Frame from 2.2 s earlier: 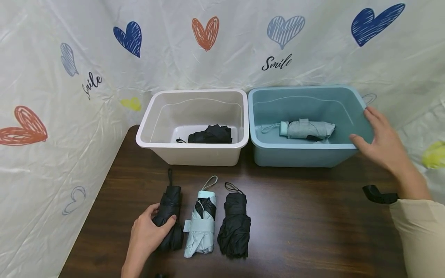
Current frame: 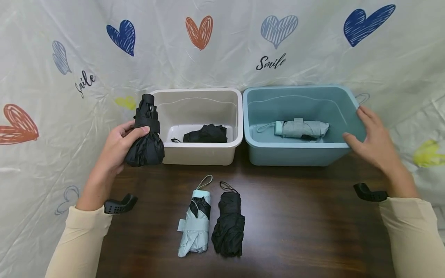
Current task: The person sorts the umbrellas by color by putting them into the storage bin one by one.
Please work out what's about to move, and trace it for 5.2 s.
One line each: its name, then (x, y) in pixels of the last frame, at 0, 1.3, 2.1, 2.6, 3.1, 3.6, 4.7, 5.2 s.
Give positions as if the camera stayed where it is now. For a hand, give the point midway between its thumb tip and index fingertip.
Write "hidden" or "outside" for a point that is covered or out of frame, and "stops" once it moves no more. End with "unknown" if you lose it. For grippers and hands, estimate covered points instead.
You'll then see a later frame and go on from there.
black folded umbrella: (146, 133) (154, 113) (176, 133) stops
left hand: (154, 127) (163, 109) (155, 106) (139, 118) (136, 138) (166, 170) (203, 213) (205, 214)

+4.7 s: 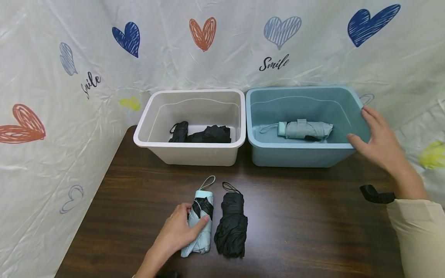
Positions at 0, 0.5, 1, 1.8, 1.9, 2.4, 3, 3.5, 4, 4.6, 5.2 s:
light blue folded umbrella: (200, 223) (200, 223) (200, 222) (198, 221) (197, 220) (193, 217) (187, 208) (191, 196) (199, 175) (208, 149) (219, 130)
left hand: (205, 213) (208, 215) (206, 218) (203, 217) (202, 216) (199, 212) (195, 204) (199, 192) (207, 171) (216, 146) (226, 123)

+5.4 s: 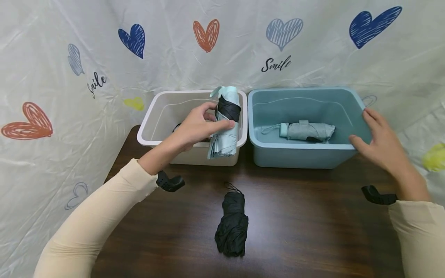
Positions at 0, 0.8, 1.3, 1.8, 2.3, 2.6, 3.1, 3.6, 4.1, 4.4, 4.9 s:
light blue folded umbrella: (226, 123) (251, 111) (265, 105) (267, 134) stops
left hand: (233, 115) (262, 108) (274, 103) (258, 104) (247, 122) (250, 146) (239, 176) (236, 194) (238, 208) (238, 213) (241, 215)

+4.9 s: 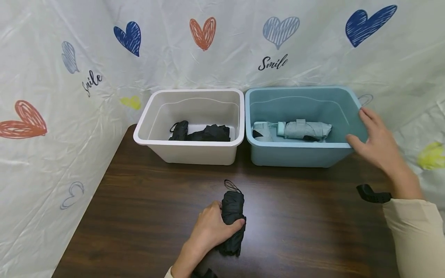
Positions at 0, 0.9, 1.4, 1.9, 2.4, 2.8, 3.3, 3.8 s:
black folded umbrella: (232, 223) (232, 223) (226, 218) (213, 211) (197, 195) (187, 182) (172, 153) (175, 133)
left hand: (238, 214) (241, 219) (234, 215) (221, 209) (206, 192) (196, 180) (181, 156) (185, 133)

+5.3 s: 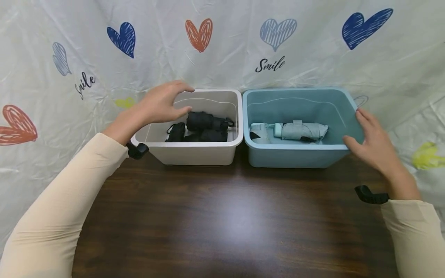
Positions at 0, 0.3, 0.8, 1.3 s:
left hand: (197, 99) (175, 105) (164, 124) (169, 133)

